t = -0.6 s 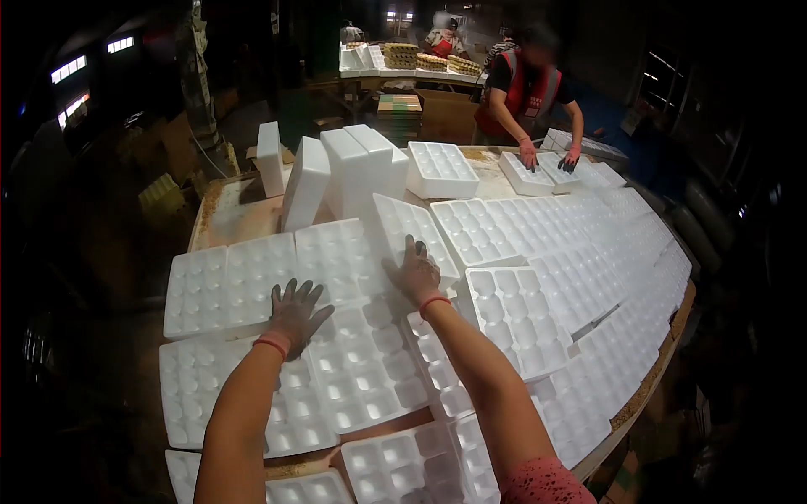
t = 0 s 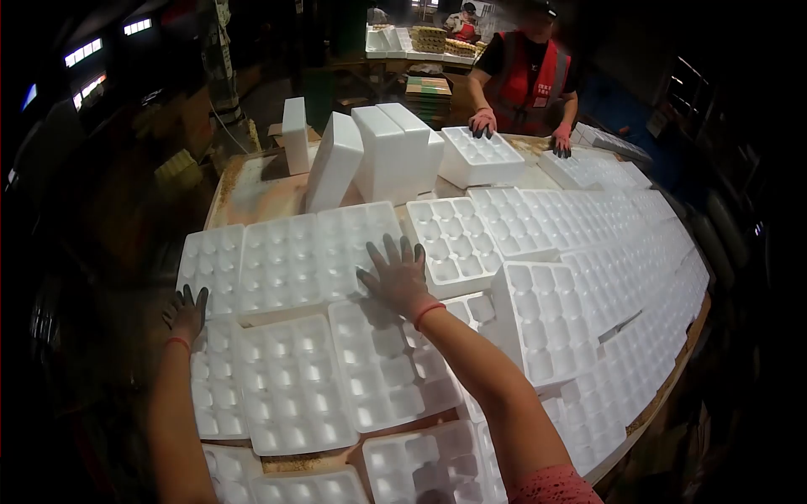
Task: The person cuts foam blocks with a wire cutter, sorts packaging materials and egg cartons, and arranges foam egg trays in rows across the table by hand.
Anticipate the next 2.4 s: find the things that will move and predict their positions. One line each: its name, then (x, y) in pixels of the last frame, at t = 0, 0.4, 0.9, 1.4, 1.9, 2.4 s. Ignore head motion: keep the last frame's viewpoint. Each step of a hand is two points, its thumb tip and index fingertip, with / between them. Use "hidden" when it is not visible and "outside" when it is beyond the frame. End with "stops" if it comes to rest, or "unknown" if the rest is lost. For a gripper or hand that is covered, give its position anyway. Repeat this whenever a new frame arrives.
white foam egg tray: (217, 378) (216, 384) (216, 378) (228, 360) stops
white foam egg tray: (231, 476) (231, 476) (231, 476) outside outside outside
white foam egg tray: (309, 491) (309, 491) (309, 491) (309, 491) (322, 495) (332, 493)
left hand: (208, 301)/(190, 286) (218, 326)/(191, 299) (227, 402)/(189, 383) outside outside outside/(206, 492)
right hand: (366, 276)/(377, 246) (397, 311)/(412, 270) (449, 418)/(462, 381) outside outside (548, 479)/(582, 461)

